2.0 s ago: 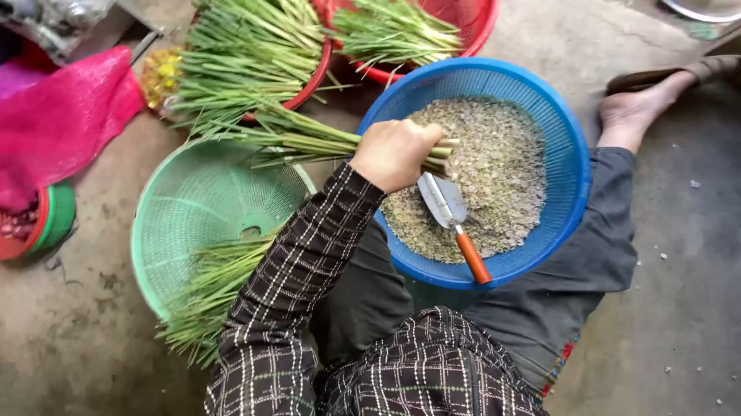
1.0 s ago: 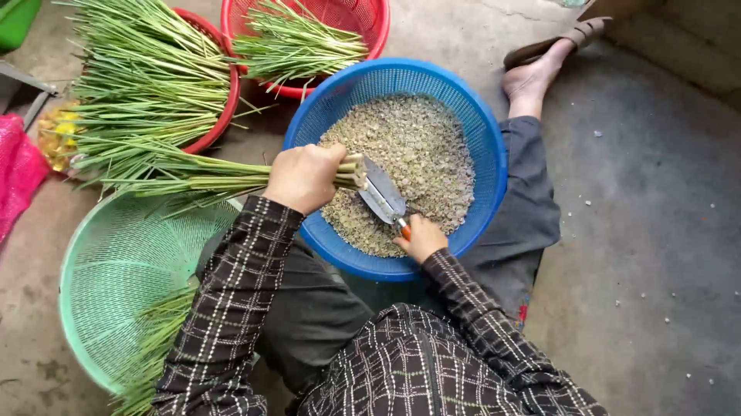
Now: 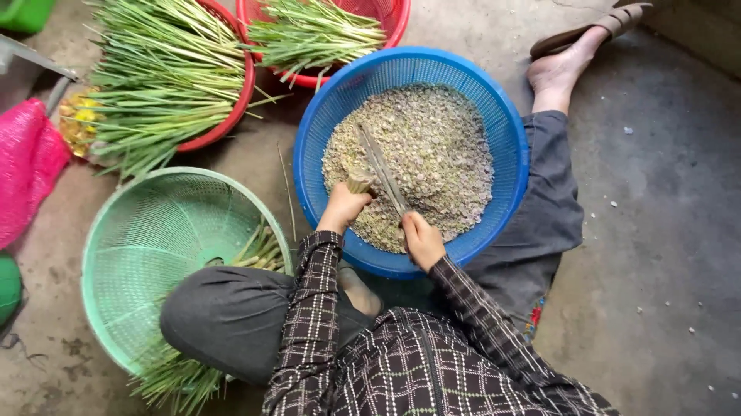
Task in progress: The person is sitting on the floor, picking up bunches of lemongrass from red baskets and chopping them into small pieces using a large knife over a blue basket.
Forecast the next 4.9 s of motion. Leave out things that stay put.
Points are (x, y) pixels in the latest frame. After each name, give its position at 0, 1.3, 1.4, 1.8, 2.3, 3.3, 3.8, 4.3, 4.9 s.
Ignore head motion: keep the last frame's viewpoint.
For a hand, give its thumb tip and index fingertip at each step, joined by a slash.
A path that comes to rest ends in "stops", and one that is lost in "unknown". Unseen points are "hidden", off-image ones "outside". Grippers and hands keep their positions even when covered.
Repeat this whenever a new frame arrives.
bunch of lemongrass stalks: (345, 199) (348, 202) (350, 201) (343, 194) (335, 195) (292, 219) (303, 228) (321, 238) (313, 239)
slicing knife with orange handle: (386, 179) (376, 184) (382, 172) (371, 190) (368, 198) (401, 191) (384, 190) (388, 182) (383, 169)
left hand: (370, 203)/(369, 197) (374, 210)/(373, 202) (383, 203)/(379, 194) (367, 195)/(368, 191) (362, 199)/(361, 195) (345, 193)/(347, 166) (351, 199)/(355, 196) (376, 218)/(378, 211) (366, 216)/(366, 206)
right hand: (406, 215)/(400, 226) (396, 222)/(395, 228) (405, 214)/(403, 219) (396, 232)/(392, 236) (399, 238)/(394, 242) (416, 227)/(407, 235) (406, 231)/(404, 239) (404, 218)/(403, 224) (398, 204)/(401, 214)

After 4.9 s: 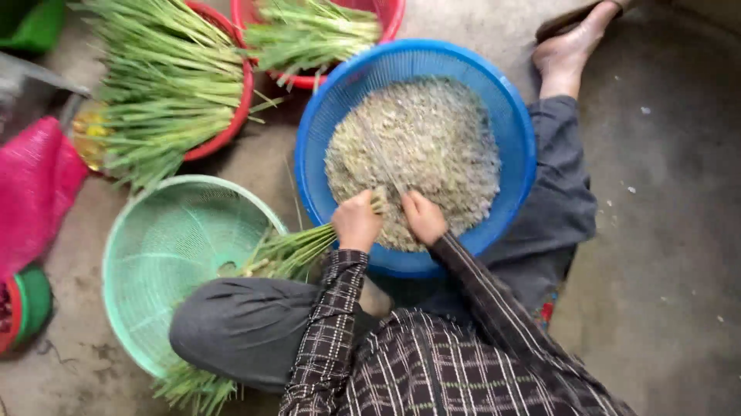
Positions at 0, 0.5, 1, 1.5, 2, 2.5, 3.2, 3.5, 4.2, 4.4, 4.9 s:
bunch of lemongrass stalks: (320, 237) (313, 236) (298, 225) (319, 239) (316, 247) (329, 250) (318, 248) stops
slicing knife with orange handle: (387, 165) (375, 165) (370, 194) (376, 180) (400, 170) (380, 150) (370, 180) (373, 182) (358, 176) (356, 176) (361, 181)
left hand: (372, 212)/(371, 202) (370, 211)/(368, 205) (342, 188)/(342, 191) (372, 213)/(375, 206) (385, 226)/(392, 210) (393, 237)/(389, 217) (372, 208)/(368, 202) (372, 214)/(371, 208) (362, 214)/(362, 207) (363, 213)/(364, 212) (362, 214)/(363, 205)
right hand: (403, 199)/(407, 209) (390, 192)/(390, 196) (401, 234)/(397, 233) (398, 213)/(397, 216) (403, 221)/(405, 215) (387, 210)/(397, 201) (397, 221)/(394, 223) (397, 221)/(395, 224) (386, 215)/(384, 222) (382, 210)/(383, 220) (388, 218)/(384, 223)

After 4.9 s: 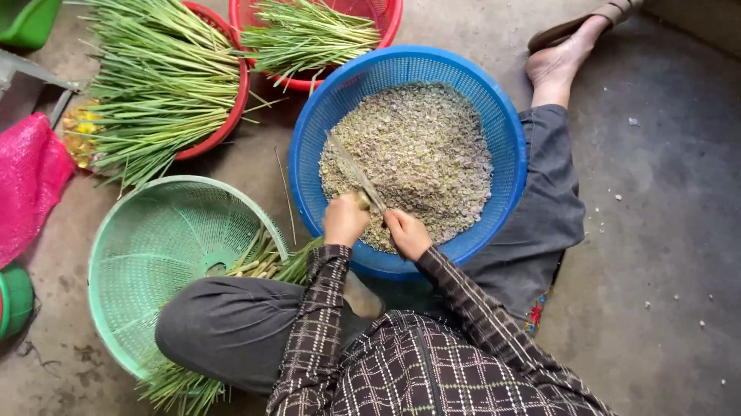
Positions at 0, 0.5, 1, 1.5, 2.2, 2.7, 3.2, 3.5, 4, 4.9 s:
bunch of lemongrass stalks: (317, 245) (315, 246) (309, 238) (316, 267) (322, 247) (310, 249) (331, 241) (328, 243) (329, 250) (333, 245)
slicing knife with orange handle: (360, 179) (379, 189) (365, 200) (381, 143) (387, 148) (363, 192) (378, 174) (375, 178) (373, 177) (386, 176)
left hand: (361, 212)/(362, 203) (361, 208)/(362, 201) (351, 201)/(348, 192) (389, 235)/(397, 223) (372, 213)/(369, 200) (350, 193)/(352, 194) (376, 207)/(375, 199) (370, 201)/(367, 202) (376, 216)/(379, 214) (379, 207)/(381, 200)
right hand: (388, 215)/(384, 220) (404, 227)/(402, 230) (396, 239)/(394, 242) (376, 217)/(401, 189) (401, 194)/(399, 204) (393, 232)/(392, 237) (405, 215)/(402, 219) (404, 219)/(403, 221) (396, 214)/(396, 219) (408, 208)/(412, 213)

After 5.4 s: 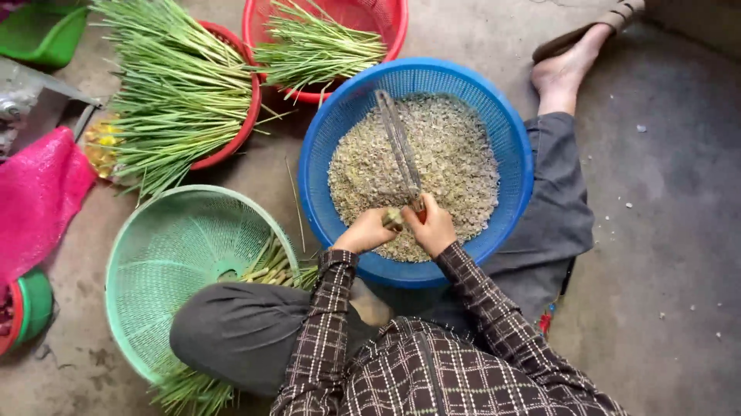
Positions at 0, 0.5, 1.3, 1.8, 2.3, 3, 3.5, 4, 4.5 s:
bunch of lemongrass stalks: (330, 259) (342, 250) (332, 245) (323, 245) (334, 254) (328, 249) (296, 216) (298, 239) (314, 243)
slicing knife with orange handle: (401, 151) (416, 138) (383, 189) (373, 200) (378, 187) (378, 188) (394, 191) (364, 209) (383, 198)
left hand: (393, 236)/(394, 230) (401, 232)/(399, 213) (378, 207)/(380, 204) (354, 200)/(354, 198) (387, 212)/(382, 211) (375, 210)/(376, 207) (347, 199)/(361, 182) (341, 211)/(343, 209) (366, 219)/(366, 210)
right hand: (402, 210)/(414, 208) (401, 202)/(419, 194) (406, 228)/(404, 230) (402, 242)/(402, 245) (407, 225)/(403, 230) (409, 226)/(405, 231) (418, 230)/(409, 243) (395, 246)/(396, 252) (407, 228)/(404, 232)

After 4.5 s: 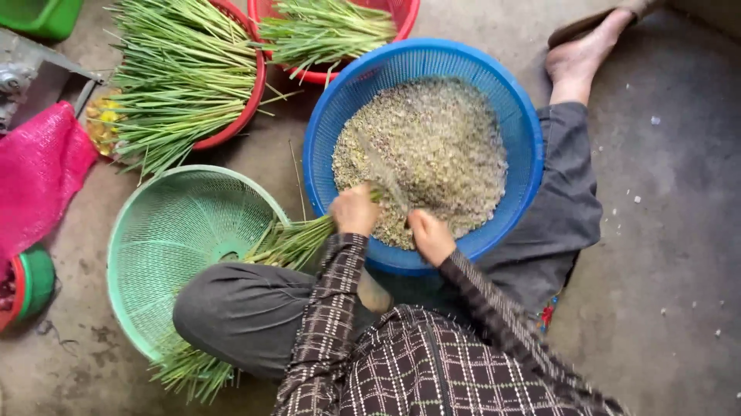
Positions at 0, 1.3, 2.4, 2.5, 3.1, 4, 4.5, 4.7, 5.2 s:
bunch of lemongrass stalks: (317, 228) (337, 252) (304, 201) (294, 206) (302, 234) (326, 225) (324, 235) (322, 228) (306, 220)
slicing knife with orange handle: (389, 185) (405, 159) (408, 171) (408, 179) (381, 173) (383, 169) (368, 170) (374, 174) (383, 183)
left hand: (371, 206)/(371, 197) (412, 244)/(406, 229) (371, 192)/(371, 180) (360, 199)/(363, 184) (354, 188)/(350, 186) (377, 200)/(380, 196) (376, 208)/(377, 206) (369, 195)/(370, 193) (347, 188)/(352, 176)
right hand: (412, 216)/(408, 220) (403, 217)/(420, 207) (424, 228)/(419, 231) (423, 232)/(419, 237) (403, 217)/(398, 229) (406, 211)/(404, 222) (395, 215)/(391, 220) (402, 217)/(398, 225) (401, 234)/(407, 228)

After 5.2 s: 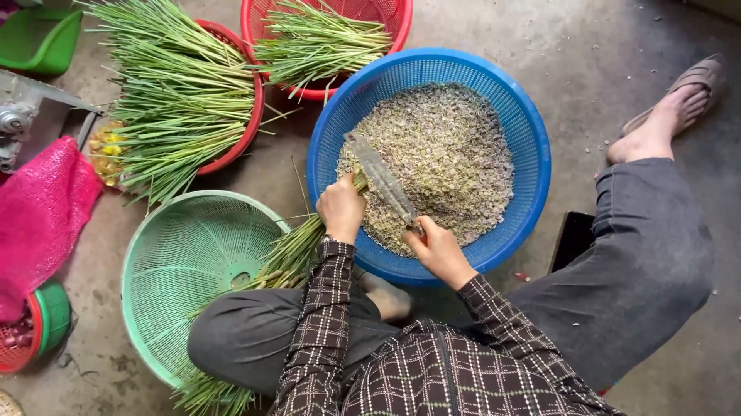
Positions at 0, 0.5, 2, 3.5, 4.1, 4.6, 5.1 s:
bunch of lemongrass stalks: (313, 229) (333, 241) (342, 245) (353, 255) (346, 247) (338, 241) (332, 245)
slicing knife with orange handle: (384, 185) (394, 183) (392, 171) (395, 156) (406, 154) (395, 172) (379, 180)
left hand: (350, 194)/(354, 182) (381, 208)/(381, 203) (401, 225)/(393, 211) (408, 237)/(404, 222) (392, 222)/(394, 213) (381, 200)/(386, 196) (381, 206)/(384, 206)
right hand: (407, 234)/(412, 228) (405, 227)/(418, 226) (412, 212)/(417, 211) (396, 212)/(412, 210) (407, 202)/(416, 211) (406, 218)/(418, 223) (400, 225)/(407, 227)

